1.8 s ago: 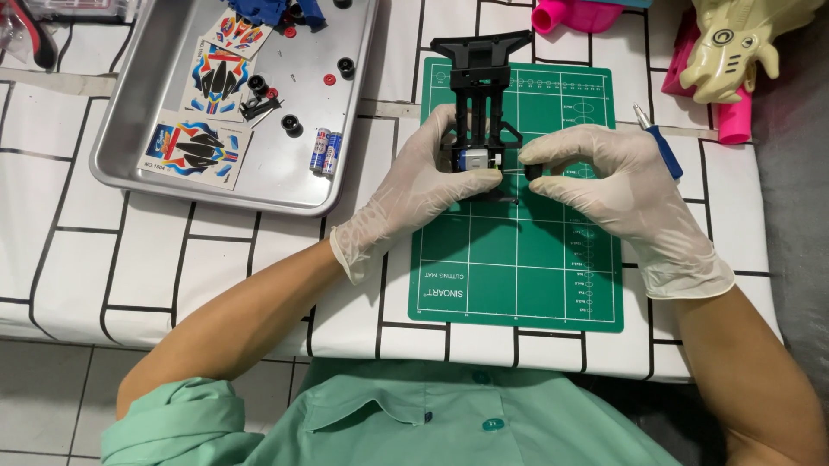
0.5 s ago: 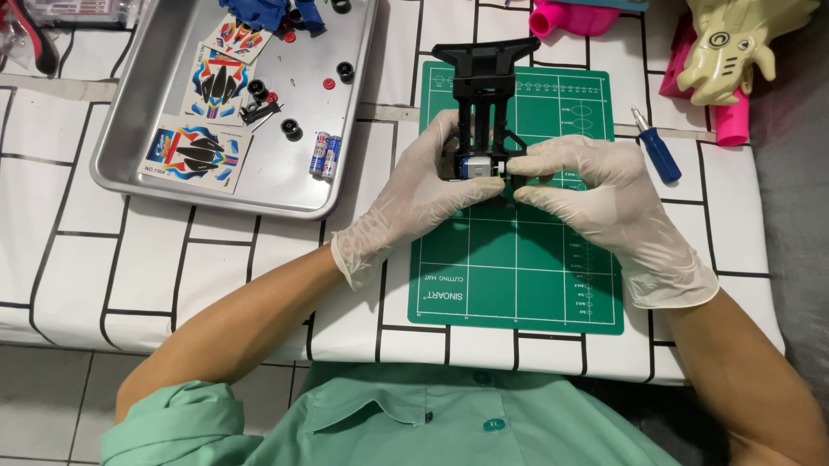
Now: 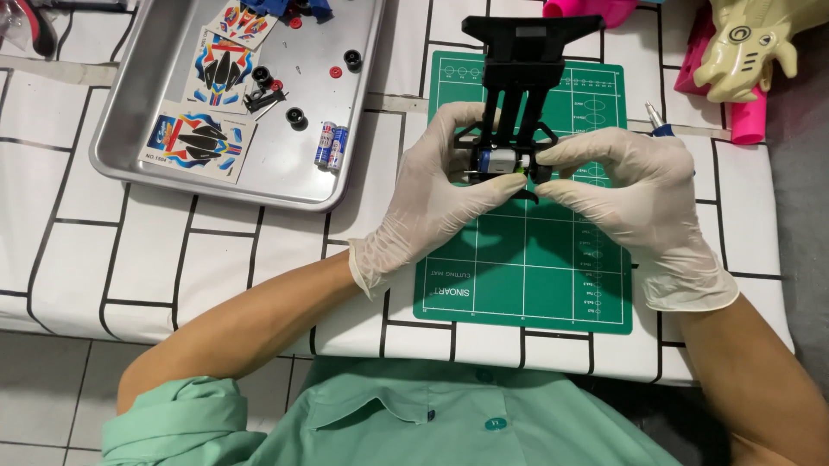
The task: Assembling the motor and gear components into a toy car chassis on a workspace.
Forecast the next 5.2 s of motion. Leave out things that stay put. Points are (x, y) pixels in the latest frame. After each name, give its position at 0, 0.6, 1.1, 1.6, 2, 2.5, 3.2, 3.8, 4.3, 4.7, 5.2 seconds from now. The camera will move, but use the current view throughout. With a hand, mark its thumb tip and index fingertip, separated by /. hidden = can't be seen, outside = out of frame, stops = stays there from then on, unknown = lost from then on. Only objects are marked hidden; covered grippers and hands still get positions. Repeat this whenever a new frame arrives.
black toy car chassis with motor: (516, 104) (519, 104) (509, 103) (513, 108) (511, 105) (506, 104) (506, 106) (503, 107) (493, 95) (523, 103) (535, 104)
black wheel with tire: (543, 172) (550, 175) (555, 172) (550, 176) (546, 174) (541, 172) (535, 172) (532, 171) (537, 150) hidden hidden
left hand: (522, 180)/(497, 116) (525, 184)/(502, 132) (522, 179)/(498, 126) (523, 184)/(499, 126) (522, 180)/(502, 129) (521, 176)/(502, 136) (521, 178)/(505, 139) (522, 178)/(504, 140) (513, 152)/(502, 117) (523, 163)/(527, 130) (527, 169)/(510, 106)
right hand: (536, 189)/(549, 152) (546, 186)/(554, 156) (546, 190)/(560, 156) (545, 196)/(555, 159) (544, 191)/(551, 157) (537, 193)/(551, 154) (531, 187)/(545, 160) (528, 187)/(542, 161) (572, 127)/(565, 130) (541, 156)/(526, 104) (525, 160)/(524, 121)

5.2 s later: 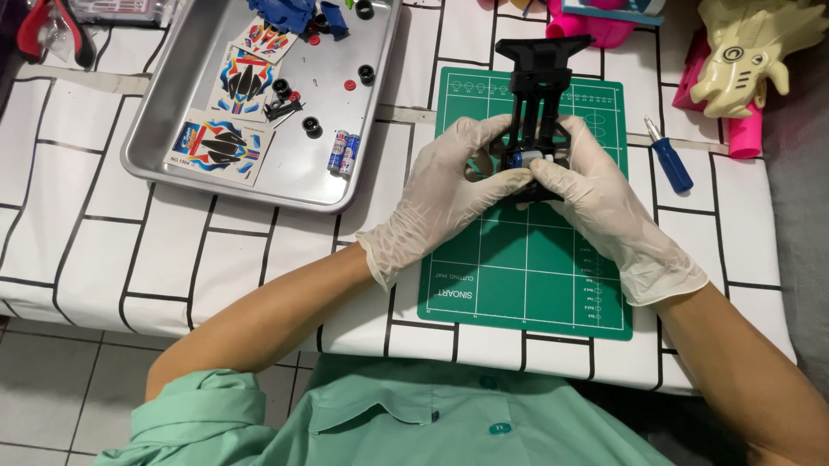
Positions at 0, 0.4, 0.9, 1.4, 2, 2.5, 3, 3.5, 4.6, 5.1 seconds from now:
black toy car chassis with motor: (535, 114) (573, 91) (563, 97) (561, 98) (556, 100) (548, 103) (550, 103) (546, 102) (552, 99) (551, 97)
black wheel hub: (312, 127) (315, 123) (318, 119) (491, 147) (509, 156) (506, 156) (508, 158) (510, 157) stops
left hand: (527, 174)/(512, 115) (350, 102)/(323, 79) (312, 130)/(315, 119) (490, 168)/(503, 142) (512, 170)/(510, 140) (515, 174)/(507, 141) (519, 176)/(515, 143) (515, 173)/(515, 139) (511, 161)/(509, 138) (513, 161)/(510, 137)
right hand: (525, 165)/(525, 129) (560, 133)/(567, 101) (554, 134)/(557, 106) (550, 141)/(555, 111) (540, 145)/(550, 112) (533, 150)/(545, 116) (536, 148)/(549, 117) (533, 151)/(546, 120) (536, 146)/(553, 116) (536, 145)/(551, 114)

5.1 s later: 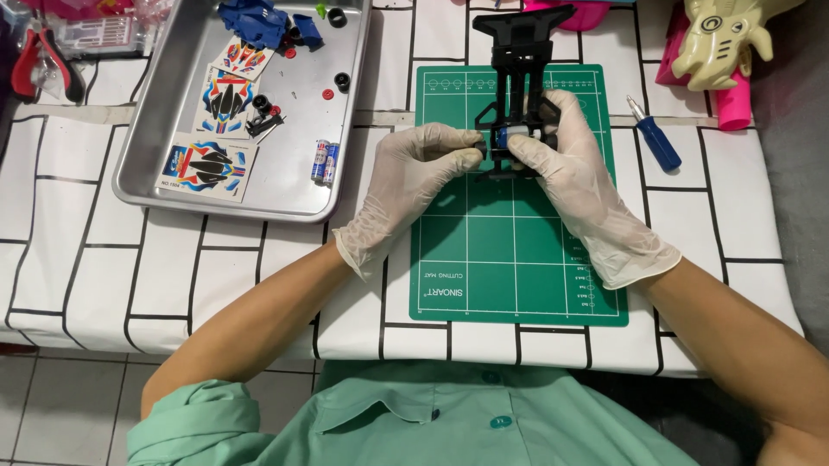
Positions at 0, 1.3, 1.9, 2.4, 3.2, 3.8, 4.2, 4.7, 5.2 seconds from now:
right hand: (509, 138)/(523, 105) (516, 136)/(526, 99) (515, 135)/(525, 99) (515, 134)/(525, 100) (510, 136)/(523, 108) (533, 115)/(521, 94) (509, 134)/(516, 102) (506, 138)/(520, 95) (502, 146)/(522, 92)

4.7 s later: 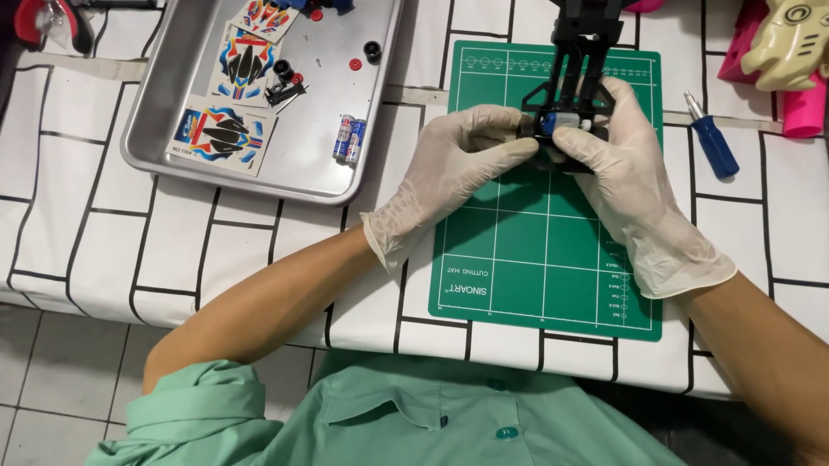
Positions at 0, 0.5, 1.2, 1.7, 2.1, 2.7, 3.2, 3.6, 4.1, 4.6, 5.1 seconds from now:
black toy car chassis with motor: (578, 75) (580, 73) (618, 53) (615, 63) (606, 66) (596, 73) (590, 74) (591, 75) (588, 74) stops
black wheel with tire: (600, 135) (600, 138) (619, 130) (632, 124) (625, 123) (618, 128) (614, 129) stops
black wheel hub: (526, 128) (528, 131) (560, 110) (559, 120) (551, 117) (544, 126) (542, 129) (540, 131) hidden hidden hidden
black rubber tire: outside outside outside (438, 36) (487, 85) (527, 124) (531, 127) (530, 130) (529, 133) stops
left hand: (533, 151)/(532, 125) (528, 149)/(527, 119) (437, 29)/(430, 29) (440, 11)/(434, 4) (498, 100)/(489, 45) (531, 138)/(533, 106) (531, 143)/(532, 108) (528, 145)/(532, 111) (528, 147)/(528, 115) stops
right hand: (557, 129)/(574, 82) (549, 137)/(577, 78) (572, 112)/(605, 62) (567, 123)/(604, 59) (561, 118)/(600, 61) (548, 134)/(592, 68) (544, 138)/(585, 79) (541, 139)/(581, 75) (541, 140)/(580, 78) stops

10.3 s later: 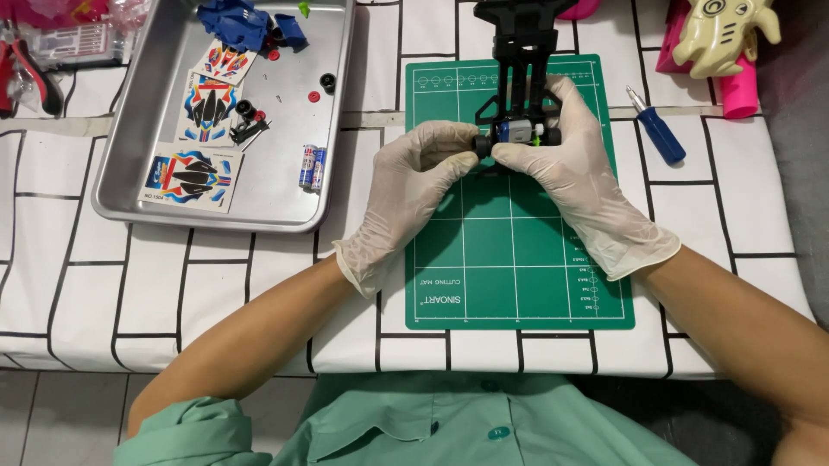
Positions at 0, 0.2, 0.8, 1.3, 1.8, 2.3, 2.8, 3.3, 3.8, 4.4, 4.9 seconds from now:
black toy car chassis with motor: (522, 84) (519, 86) (517, 89) (514, 90) (513, 91) (512, 92) (499, 92) (492, 87) (491, 92) (474, 142) (470, 145)
black wheel with tire: (552, 136) (551, 139) (550, 142) (548, 143) (547, 144) (545, 144) (531, 146) (517, 149) (519, 147) (517, 182) hidden
black rubber tire: (482, 146) (482, 149) (480, 153) (479, 154) (480, 154) (479, 155) (463, 141) (455, 137) (455, 142) (455, 175) (456, 203)
left hand: (477, 160)/(475, 133) (478, 163)/(475, 138) (476, 167)/(472, 143) (476, 169)/(471, 144) (478, 169)/(473, 146) (477, 169)/(473, 148) (475, 155)/(477, 126) (465, 147)/(465, 126) (479, 146)/(466, 119) stops
right hand: (493, 150)/(519, 86) (493, 154)/(518, 86) (490, 158)/(518, 88) (488, 158)/(517, 91) (488, 159)/(516, 96) (487, 159)/(514, 97) (501, 135)/(481, 105) (517, 152)/(508, 102) (514, 151)/(514, 103) (494, 147)/(495, 120) (488, 163)/(476, 131)

